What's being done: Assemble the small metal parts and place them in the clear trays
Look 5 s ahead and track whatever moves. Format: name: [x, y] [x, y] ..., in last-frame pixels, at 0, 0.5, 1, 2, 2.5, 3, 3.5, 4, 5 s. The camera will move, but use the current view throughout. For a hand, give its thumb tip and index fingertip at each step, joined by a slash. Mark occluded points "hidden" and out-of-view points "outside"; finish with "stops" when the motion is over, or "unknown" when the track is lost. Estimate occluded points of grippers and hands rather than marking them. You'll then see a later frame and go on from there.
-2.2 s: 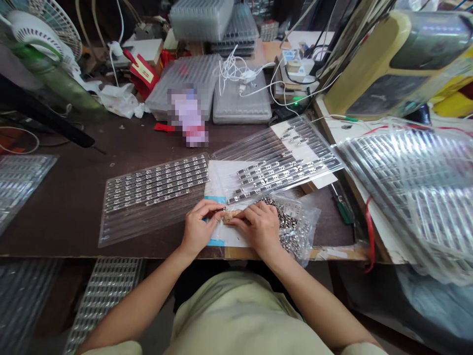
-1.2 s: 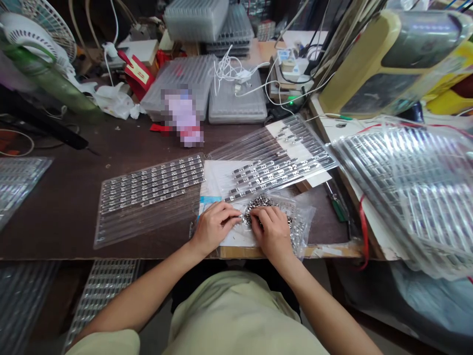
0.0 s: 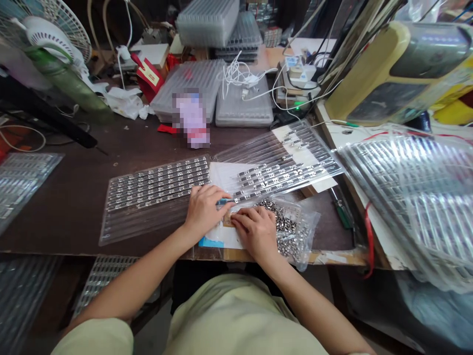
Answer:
green-handled screwdriver: [341, 211] [341, 211] [341, 211] [341, 211] [334, 248] [276, 258] [261, 266] [256, 246] [254, 242]
small metal clasp part: [230, 200] [210, 205] [231, 218] [223, 211] [240, 216] [238, 228] [228, 231] [244, 239] [244, 237]
left hand: [230, 201]/[229, 200] [215, 208]/[219, 202] [233, 220]/[236, 215] [227, 214]/[229, 208] [243, 219]/[244, 213] [240, 231]/[243, 224] [232, 235]/[235, 229] [246, 245]/[249, 238] [245, 240]/[248, 234]
right hand: [233, 219]/[231, 216] [254, 223]/[253, 217] [259, 216]/[254, 214] [281, 214]/[276, 206] [323, 243]/[315, 229] [280, 265]/[268, 252] [268, 266]/[245, 271] [252, 243]/[245, 240] [251, 240]/[247, 244]

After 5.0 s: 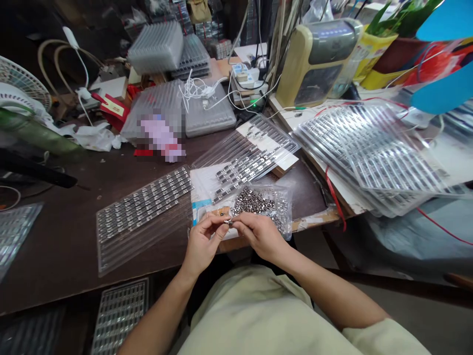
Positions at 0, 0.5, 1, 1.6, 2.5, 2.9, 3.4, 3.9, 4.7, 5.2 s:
green-handled screwdriver: [236, 225] [236, 222] [236, 223] [267, 204] [308, 179] stops
small metal clasp part: [228, 223] [228, 222] [227, 221] [208, 214] [206, 218] [207, 218] [208, 217] [208, 217] [207, 210] [229, 212]
left hand: [229, 225]/[231, 220] [228, 224]/[231, 219] [227, 224]/[231, 219] [212, 216]/[213, 210] [208, 220]/[211, 216] [209, 221]/[212, 215] [207, 220]/[210, 215] [208, 220]/[210, 215] [207, 212]/[211, 207] [229, 213]/[232, 208]
right hand: [234, 224]/[232, 229] [235, 223]/[231, 226] [235, 224]/[228, 221] [290, 181]/[282, 170] [234, 211]/[234, 213] [248, 207]/[245, 209] [226, 210]/[223, 209] [225, 212]/[226, 213] [234, 212]/[235, 212] [239, 210]/[236, 209]

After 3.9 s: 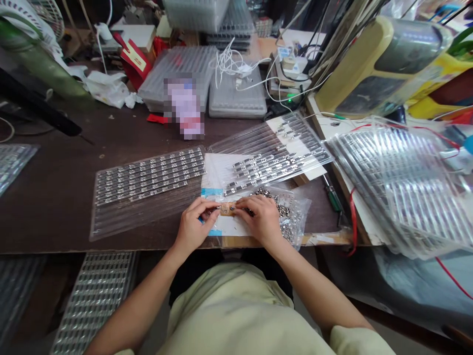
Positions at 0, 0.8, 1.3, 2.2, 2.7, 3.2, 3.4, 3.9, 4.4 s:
small metal clasp part: [219, 208] [220, 200] [242, 208] [224, 203] [189, 180] hidden hidden hidden hidden
small metal clasp part: hidden hidden hidden hidden hidden [221, 185] [207, 197] [230, 207] [231, 207]
left hand: [218, 212]/[221, 206] [220, 203]/[224, 199] [242, 210]/[245, 205] [231, 198]/[236, 194] [194, 181]/[196, 180] [220, 183]/[220, 183] [208, 199]/[212, 192] [232, 210]/[234, 206] [229, 206]/[231, 204]
right hand: [237, 208]/[238, 208] [247, 210]/[247, 210] [253, 209]/[250, 207] [255, 208]/[250, 205] [231, 207]/[231, 207] [244, 209]/[241, 199] [250, 211]/[250, 208] [258, 209]/[251, 206] [240, 207]/[242, 207]

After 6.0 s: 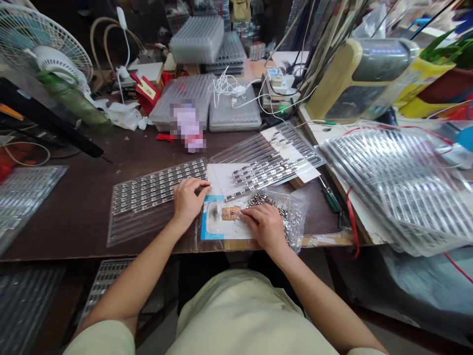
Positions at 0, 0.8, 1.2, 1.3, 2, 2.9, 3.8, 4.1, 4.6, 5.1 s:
small metal clasp part: hidden [221, 195] [217, 209] [223, 210] [230, 213] [228, 207] [225, 207] [198, 188] hidden hidden
small metal clasp part: hidden hidden hidden hidden hidden hidden hidden hidden [229, 197] [223, 208]
left hand: [211, 189]/[211, 186] [220, 195]/[221, 192] [221, 211]/[221, 206] [225, 211]/[226, 208] [233, 214]/[234, 211] [231, 208]/[233, 206] [232, 203]/[234, 201] [200, 186]/[199, 186] [230, 196]/[229, 198] [226, 211]/[227, 206]
right hand: [243, 213]/[242, 213] [231, 212]/[228, 211] [250, 215]/[249, 206] [252, 215]/[252, 211] [257, 209]/[252, 208] [250, 213]/[251, 206] [250, 209]/[250, 210] [230, 214]/[235, 214] [234, 213]/[233, 206] [255, 209]/[255, 210]

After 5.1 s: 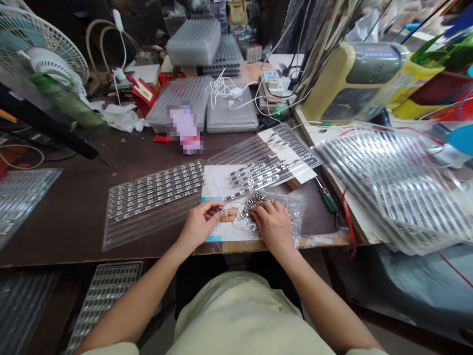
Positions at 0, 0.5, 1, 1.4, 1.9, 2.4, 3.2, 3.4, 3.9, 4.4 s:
small metal clasp part: [220, 209] [227, 214] [223, 209] [223, 207] [238, 214] [219, 202] hidden hidden hidden hidden
small metal clasp part: hidden hidden hidden hidden hidden hidden [228, 198] [217, 195] [224, 213] [228, 214]
left hand: [223, 212]/[224, 207] [231, 216]/[232, 212] [222, 208]/[224, 207] [224, 209]/[226, 206] [238, 215]/[240, 212] [223, 199]/[224, 196] [229, 197]/[227, 199] [217, 196]/[219, 192] [226, 214]/[228, 210] [229, 215]/[232, 212]
right hand: [252, 210]/[252, 210] [255, 209]/[251, 208] [229, 213]/[230, 213] [242, 214]/[243, 204] [252, 211]/[249, 208] [248, 211]/[243, 208] [232, 214]/[231, 207] [249, 214]/[251, 204] [255, 209]/[252, 207] [253, 210]/[249, 207]

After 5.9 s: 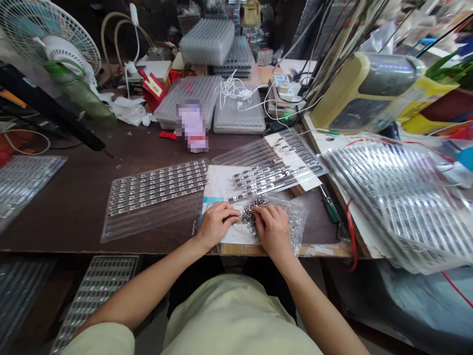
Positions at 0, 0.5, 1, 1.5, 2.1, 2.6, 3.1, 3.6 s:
small metal clasp part: [239, 215] [201, 186] hidden hidden hidden hidden hidden hidden
small metal clasp part: hidden hidden [226, 196] [219, 210] [229, 215] [223, 209] [224, 204] [239, 215]
left hand: [238, 215]/[240, 212] [203, 185]/[205, 184] [226, 195]/[225, 197] [222, 212]/[223, 207] [231, 216]/[234, 212] [222, 207]/[225, 205] [225, 206]/[228, 204] [239, 217]/[242, 214]
right hand: [257, 212]/[252, 209] [230, 215]/[230, 215] [228, 216]/[227, 215] [254, 215]/[253, 214] [257, 212]/[252, 211] [231, 215]/[231, 214] [251, 218]/[249, 213] [256, 213]/[254, 212]

